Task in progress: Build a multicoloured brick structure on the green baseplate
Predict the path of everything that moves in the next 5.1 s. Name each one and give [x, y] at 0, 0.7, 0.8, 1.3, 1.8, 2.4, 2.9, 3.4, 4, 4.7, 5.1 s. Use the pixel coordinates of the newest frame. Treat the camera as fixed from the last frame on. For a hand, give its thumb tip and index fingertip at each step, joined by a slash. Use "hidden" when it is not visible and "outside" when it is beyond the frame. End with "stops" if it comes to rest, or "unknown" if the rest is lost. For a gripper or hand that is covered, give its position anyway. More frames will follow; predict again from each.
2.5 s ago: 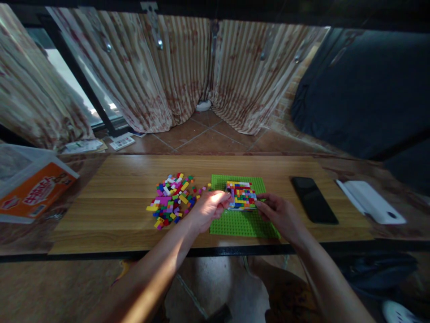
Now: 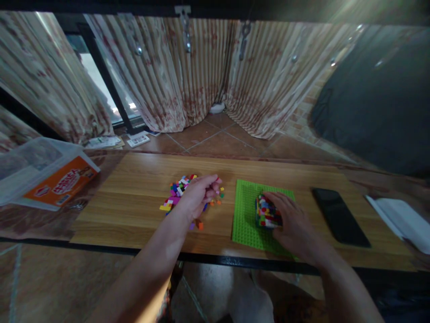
green baseplate with multicoloured brick structure: [266, 215] [236, 214] [238, 213] [252, 208] stops
small pink brick: hidden hidden hidden hidden [247, 207] [267, 198] [263, 199] [247, 203] stops
left hand: [219, 177]/[221, 183] [211, 173]/[213, 179] [213, 174]/[215, 181] [243, 199]/[242, 204] [250, 204]/[245, 210] [231, 189]/[245, 195] [236, 203]/[243, 197] [243, 201]/[245, 206] [245, 203]/[243, 210] [243, 206]/[243, 212] [243, 206]/[243, 213]
right hand: [280, 226]/[263, 195] [245, 224]/[228, 195] [249, 222]/[234, 192] [248, 208]/[247, 191] [249, 206]/[244, 203] [269, 199]/[261, 195] [265, 201]/[262, 199] [250, 205]/[245, 204] stops

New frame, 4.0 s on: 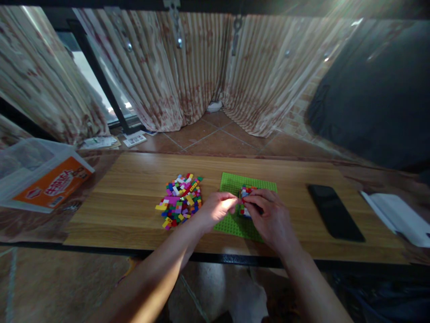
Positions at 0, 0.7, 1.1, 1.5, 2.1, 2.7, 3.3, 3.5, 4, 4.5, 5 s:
small pink brick: hidden hidden hidden hidden hidden hidden [241, 199] [260, 194] [250, 204] [245, 203] [253, 198]
left hand: [241, 201]/[239, 208] [239, 204]/[240, 210] [239, 204]/[240, 211] [239, 204]/[239, 210] [238, 202]/[239, 209] [232, 199]/[241, 198] [241, 198]/[248, 190] [232, 193]/[237, 193] [236, 199]/[240, 202] stops
right hand: [246, 202]/[242, 203] [246, 201]/[243, 204] [245, 201]/[243, 203] [245, 202]/[242, 204] [246, 202]/[243, 206] [254, 198]/[251, 198] [246, 203]/[242, 200] [260, 197]/[254, 193] [253, 203]/[252, 206] [247, 202]/[246, 205] [254, 199]/[254, 199]

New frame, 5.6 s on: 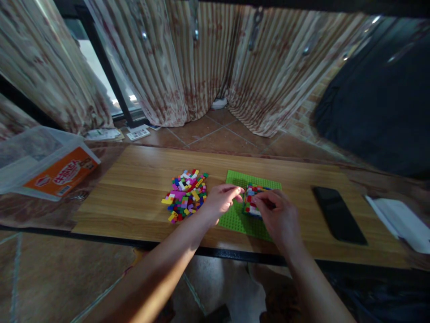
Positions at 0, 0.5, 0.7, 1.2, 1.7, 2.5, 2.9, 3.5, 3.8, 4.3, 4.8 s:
small pink brick: hidden [226, 200] [232, 202] [227, 204] [247, 199] [268, 193] [264, 193] [262, 199] [258, 201] [264, 198] [260, 197]
left hand: [242, 189]/[246, 193] [225, 171]/[244, 179] [227, 172]/[249, 180] [229, 173]/[250, 183] [226, 172]/[244, 181] [228, 174]/[242, 182] stops
right hand: [255, 197]/[255, 203] [257, 198]/[255, 196] [243, 203]/[240, 198] [231, 207]/[228, 204] [249, 201]/[249, 200] [269, 193]/[264, 196] [266, 196]/[261, 192] [264, 200]/[263, 201] [258, 201]/[257, 203] [263, 198]/[262, 199] [259, 196]/[265, 195]

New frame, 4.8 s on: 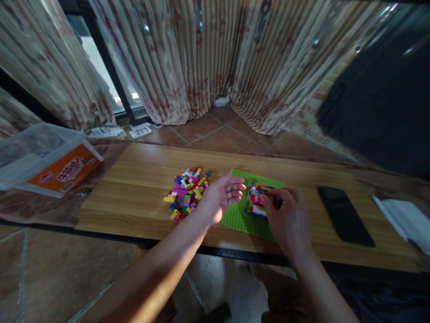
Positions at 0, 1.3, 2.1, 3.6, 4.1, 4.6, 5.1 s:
small yellow brick: hidden hidden hidden [228, 198] [241, 196] [243, 197] [245, 201]
left hand: [231, 174]/[244, 182] [175, 163]/[179, 165] [180, 184]/[188, 187] [229, 194]/[233, 194] [242, 192]/[243, 195] [243, 194]/[245, 193] [246, 196]/[248, 197]
right hand: [262, 195]/[268, 194] [208, 212]/[208, 199] [201, 194]/[199, 197] [232, 191]/[228, 191] [268, 191]/[262, 189] [265, 200]/[262, 201] [264, 199]/[263, 202]

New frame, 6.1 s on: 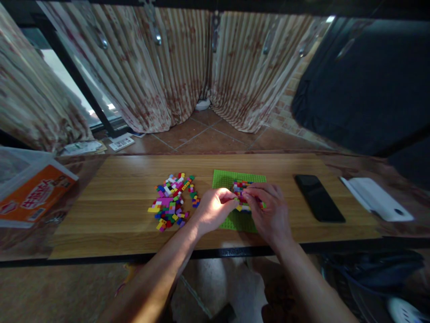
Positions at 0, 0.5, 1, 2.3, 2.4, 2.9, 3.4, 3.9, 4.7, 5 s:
small yellow brick: [232, 203] [234, 204] [234, 204] [234, 199] [235, 200] [235, 200] [238, 197] [262, 191] [259, 201] [257, 203]
left hand: [238, 202]/[237, 205] [232, 198]/[235, 200] [233, 199]/[235, 199] [231, 198]/[235, 195] [232, 198]/[235, 195] [232, 198]/[236, 196] [236, 198]/[238, 195] [239, 197]/[241, 193] [233, 195]/[237, 195] [233, 195]/[236, 195]
right hand: [247, 194]/[243, 195] [250, 196]/[247, 198] [249, 195]/[247, 199] [258, 198]/[254, 198] [255, 199]/[252, 199] [253, 197]/[253, 200] [252, 197]/[250, 196] [268, 195]/[264, 195] [263, 204]/[261, 203] [258, 207]/[255, 201]

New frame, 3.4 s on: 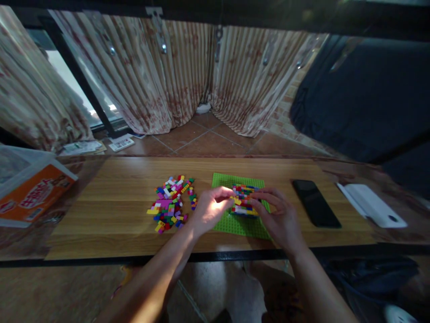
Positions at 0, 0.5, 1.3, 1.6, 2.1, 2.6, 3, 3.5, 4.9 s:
small yellow brick: [237, 201] [261, 195] [257, 205] [255, 207] [255, 207] [255, 208] hidden hidden hidden
small orange brick: hidden hidden hidden hidden hidden hidden [188, 225] [187, 222] [259, 205]
left hand: [235, 202]/[237, 198] [238, 200]/[240, 197] [232, 198]/[236, 199] [232, 198]/[235, 199] [231, 199]/[235, 200] [229, 199]/[233, 199] [195, 174]/[197, 173] [181, 175]/[183, 175] [205, 181]/[208, 180]
right hand: [251, 201]/[249, 200] [266, 199]/[262, 199] [262, 208]/[259, 207] [256, 211]/[254, 205] [253, 211]/[253, 206] [253, 211]/[252, 205] [224, 214]/[221, 211] [192, 225]/[189, 225] [259, 207]/[264, 207]

